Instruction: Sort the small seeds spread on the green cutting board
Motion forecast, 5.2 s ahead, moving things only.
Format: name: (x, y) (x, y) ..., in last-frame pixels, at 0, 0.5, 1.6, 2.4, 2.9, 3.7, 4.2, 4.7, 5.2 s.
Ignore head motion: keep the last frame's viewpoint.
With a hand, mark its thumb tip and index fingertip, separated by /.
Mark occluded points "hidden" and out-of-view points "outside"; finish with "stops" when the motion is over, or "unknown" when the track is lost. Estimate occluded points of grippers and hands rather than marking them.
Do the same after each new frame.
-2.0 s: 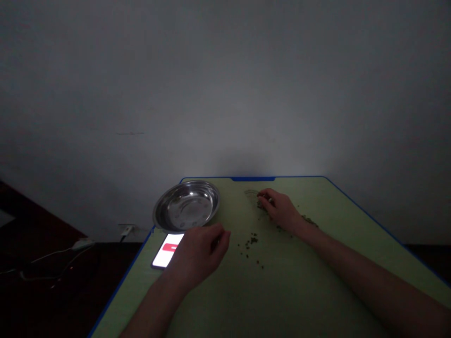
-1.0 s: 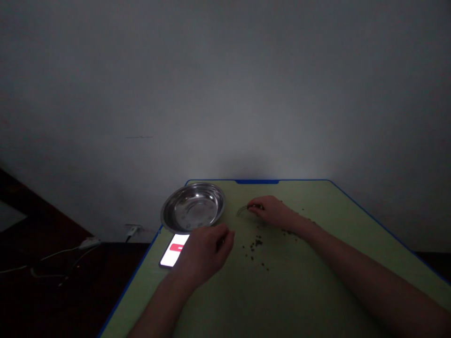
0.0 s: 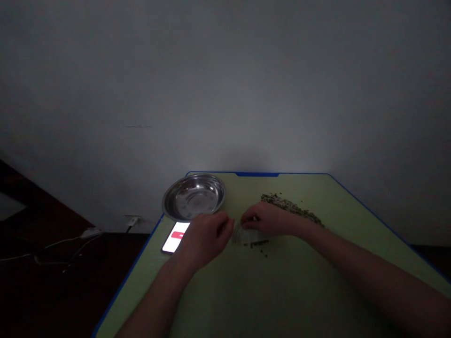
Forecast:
clear plastic protractor: (250, 236) (260, 261) (276, 325) (282, 252) (282, 259) (282, 334) (270, 313) outside (310, 214)
left hand: (230, 222)/(222, 236) (231, 222)/(223, 235) (236, 225)/(228, 237) (236, 225)/(227, 237) (236, 225)/(227, 237) (238, 227)/(229, 238) stops
right hand: (245, 227)/(239, 230) (256, 249)/(251, 253) (273, 305)/(271, 312) (279, 239)/(282, 247) (279, 247)/(286, 257) (273, 312)/(278, 328) (266, 300)/(270, 315) (261, 319)/(261, 331) (310, 205)/(312, 214)

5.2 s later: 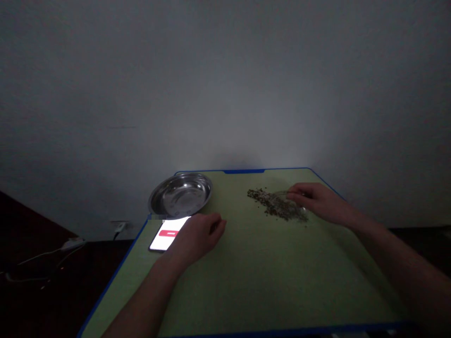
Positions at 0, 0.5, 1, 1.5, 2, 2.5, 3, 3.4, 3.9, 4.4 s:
clear plastic protractor: (289, 204) (311, 190) (306, 203) (293, 212) (292, 213) (272, 228) (313, 229) (330, 270) (294, 283) (287, 282)
pile of small mixed seeds: (277, 205) (277, 205) (277, 205) (274, 206) (273, 210) (264, 217) (265, 223) stops
right hand: (288, 195)/(291, 203) (312, 186)/(314, 194) (305, 197)/(309, 203) (288, 203)/(296, 210) (288, 203)/(295, 211) (269, 217)/(272, 224) (306, 220)/(315, 231) (320, 254)/(329, 266) (290, 266)/(301, 282) (280, 264)/(289, 278)

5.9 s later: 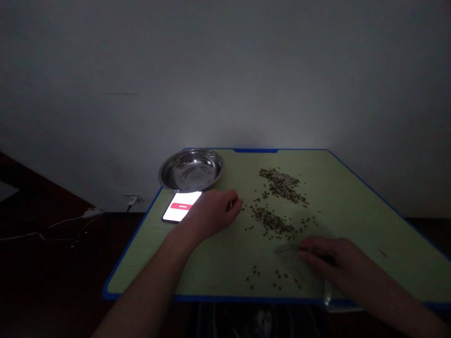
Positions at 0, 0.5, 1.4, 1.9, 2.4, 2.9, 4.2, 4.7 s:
clear plastic protractor: (304, 271) (267, 271) (298, 281) (349, 206) (326, 223) (315, 250) (310, 267) (285, 260)
right hand: (300, 252)/(305, 269) (258, 256)/(260, 266) (288, 265)/(294, 282) (344, 198)/(355, 213) (321, 211)/(334, 225) (312, 235)/(322, 252) (302, 251)/(306, 265) (282, 243)/(286, 256)

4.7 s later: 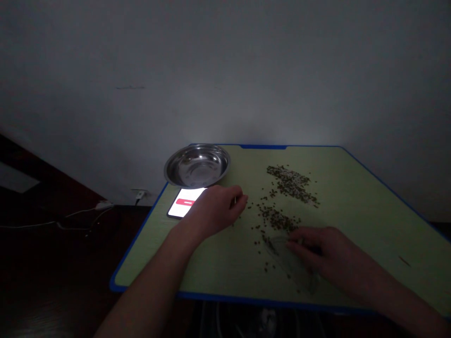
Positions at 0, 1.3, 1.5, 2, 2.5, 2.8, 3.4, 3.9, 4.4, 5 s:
clear plastic protractor: (292, 260) (271, 286) (286, 271) (284, 285) (265, 235) (284, 219) (267, 218) (270, 203) (244, 207) (249, 259)
pile of small mixed seeds: (287, 198) (287, 198) (287, 198) (287, 198) (287, 198) (287, 193) (290, 183) (289, 190) stops
left hand: (246, 199)/(236, 209) (247, 199)/(236, 210) (246, 200)/(236, 210) (245, 197)/(234, 208) (240, 190)/(231, 203) (239, 191)/(230, 204) (239, 191)/(229, 204) (239, 190)/(230, 204) (234, 188)/(226, 201) (236, 187)/(228, 201)
right hand: (289, 243)/(293, 257) (263, 270)/(266, 279) (278, 259)/(285, 273) (279, 268)/(283, 280) (264, 226)/(266, 236) (285, 207)/(286, 216) (268, 205)/(269, 212) (269, 192)/(272, 199) (236, 196)/(236, 199) (238, 247)/(238, 252)

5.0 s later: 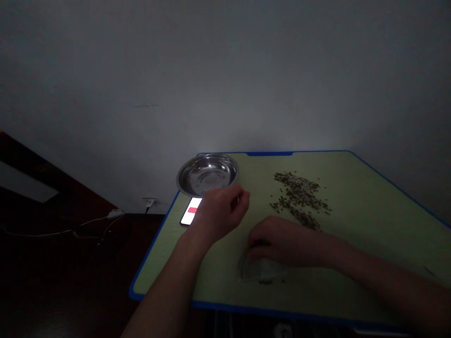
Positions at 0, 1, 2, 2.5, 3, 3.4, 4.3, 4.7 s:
clear plastic protractor: (263, 267) (295, 279) (284, 273) (314, 207) (298, 188) (293, 229) (315, 253) (313, 260)
pile of small mixed seeds: (300, 195) (300, 195) (300, 195) (300, 190) (290, 186) (304, 189) stops
right hand: (251, 254)/(251, 260) (287, 263)/(287, 273) (279, 257)/(282, 268) (311, 198)/(315, 207) (296, 184)/(300, 193) (289, 213)/(291, 222) (307, 235)/(311, 249) (304, 240)/(308, 253)

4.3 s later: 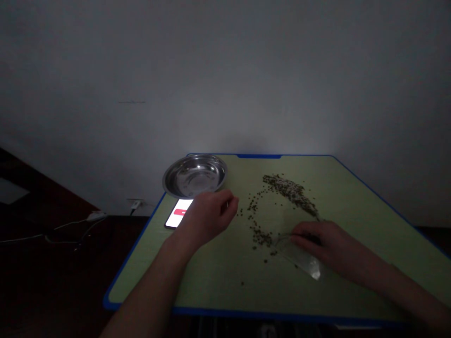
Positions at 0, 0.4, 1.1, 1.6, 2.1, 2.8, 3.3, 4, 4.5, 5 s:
clear plastic protractor: (297, 254) (296, 261) (297, 264) (299, 269) (289, 259) (280, 248) (266, 258) (262, 298) (345, 235) (343, 240)
right hand: (291, 237)/(294, 250) (288, 242)/(292, 255) (290, 247)/(296, 262) (292, 251)/(297, 266) (283, 241)/(287, 255) (274, 233)/(277, 244) (257, 245)/(261, 253) (253, 281)/(254, 290) (334, 219)/(337, 230) (337, 224)/(343, 239)

